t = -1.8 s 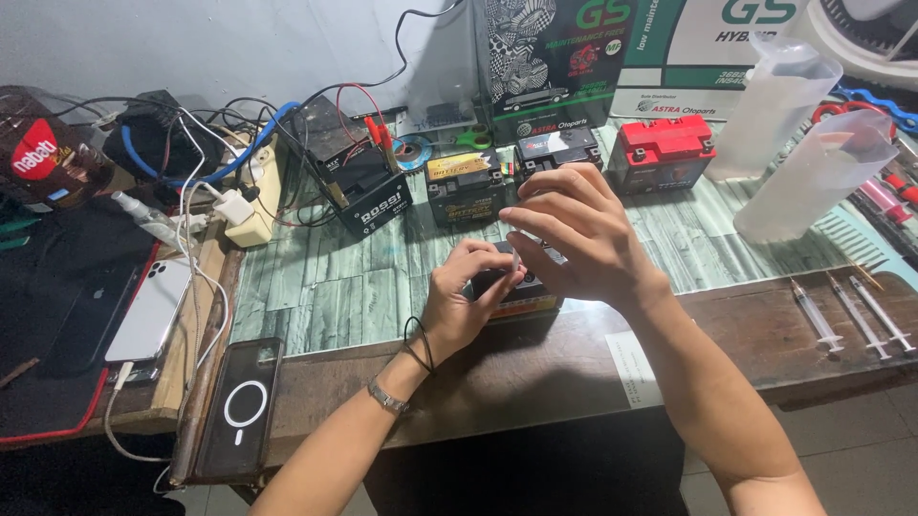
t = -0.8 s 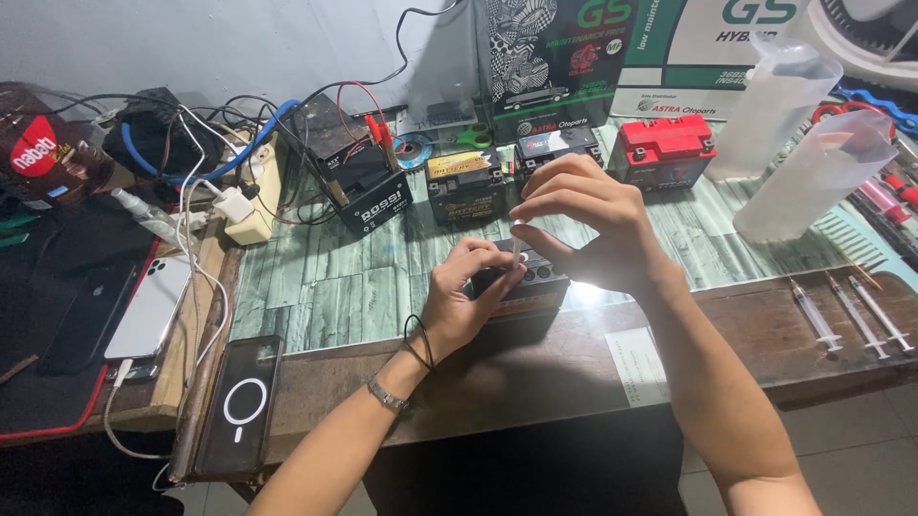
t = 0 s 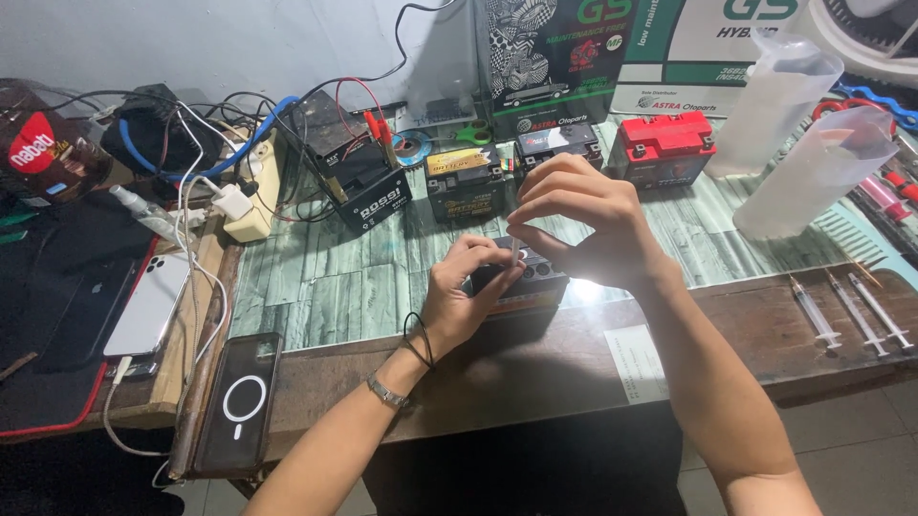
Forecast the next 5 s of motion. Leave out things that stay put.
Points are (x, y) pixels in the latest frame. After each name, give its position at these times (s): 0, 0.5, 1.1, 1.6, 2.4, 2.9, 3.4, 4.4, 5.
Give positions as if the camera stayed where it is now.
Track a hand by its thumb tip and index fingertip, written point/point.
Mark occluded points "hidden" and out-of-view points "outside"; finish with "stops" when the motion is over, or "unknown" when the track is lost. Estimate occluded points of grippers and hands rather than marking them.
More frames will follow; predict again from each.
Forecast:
thin clear plastic syringe: (515, 249) (514, 249) (515, 248) (515, 246) (515, 240) (518, 235) (518, 231) stops
right hand: (512, 229)/(512, 231) (514, 223)/(521, 201) (515, 226)/(523, 204) (519, 221)/(533, 192) (505, 213)/(536, 178) (506, 203)/(558, 141) (506, 198)/(559, 132) (512, 271)/(527, 174) (512, 253)/(520, 165)

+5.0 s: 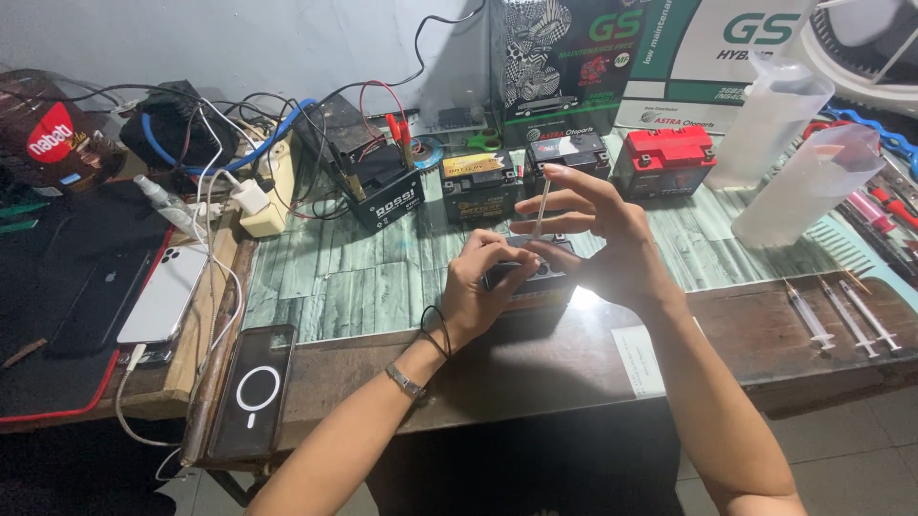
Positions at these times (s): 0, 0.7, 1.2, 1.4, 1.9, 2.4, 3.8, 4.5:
thin clear plastic syringe: (539, 222) (543, 224) (542, 224) (542, 226) (541, 224) (542, 223) (544, 221) (617, 179)
left hand: (535, 264)/(528, 258) (534, 264)/(535, 256) (534, 264)/(535, 255) (533, 266)/(537, 257) (534, 265)/(536, 257) (534, 266)/(534, 256) (525, 262)/(529, 237) (479, 240)/(511, 226)
right hand: (531, 248)/(546, 161) (535, 250)/(561, 155) (541, 249)/(557, 165) (535, 252)/(552, 168) (534, 250)/(553, 167) (533, 249)/(555, 167) (533, 240)/(559, 156) (594, 196)/(682, 112)

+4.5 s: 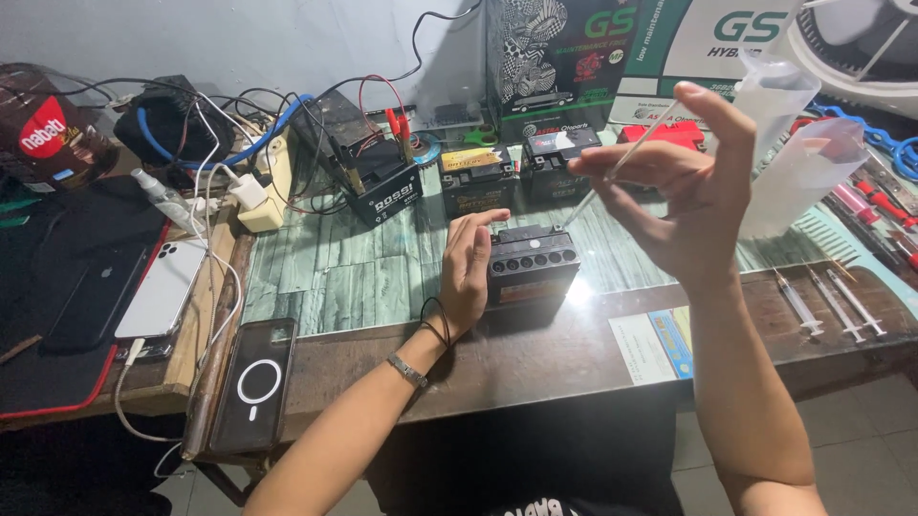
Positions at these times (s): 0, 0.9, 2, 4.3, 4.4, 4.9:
thin clear plastic syringe: (617, 166) outside outside (856, 53) (788, 48) (604, 146)
left hand: (480, 231)/(510, 218) (481, 234)/(514, 224) (487, 236)/(514, 230) (476, 226)/(506, 225) (469, 224)/(501, 223) (459, 220)/(492, 226)
right hand: (593, 184)/(680, 99) outside outside outside/(909, 36) outside (622, 117)/(641, 94)

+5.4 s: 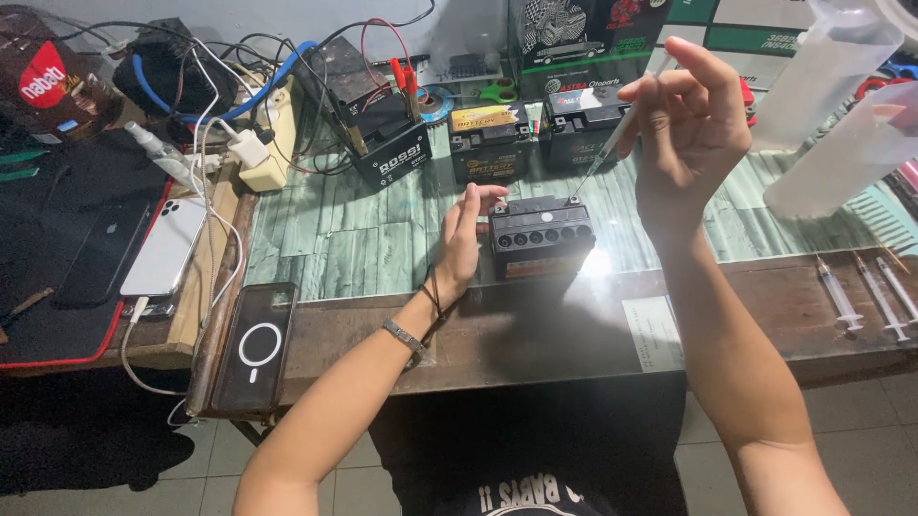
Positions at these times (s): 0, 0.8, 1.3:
thin clear plastic syringe: (625, 122) (594, 147) (566, 163)
right hand: (650, 83)/(668, 51) (606, 108)/(621, 87) (565, 143)/(569, 107)

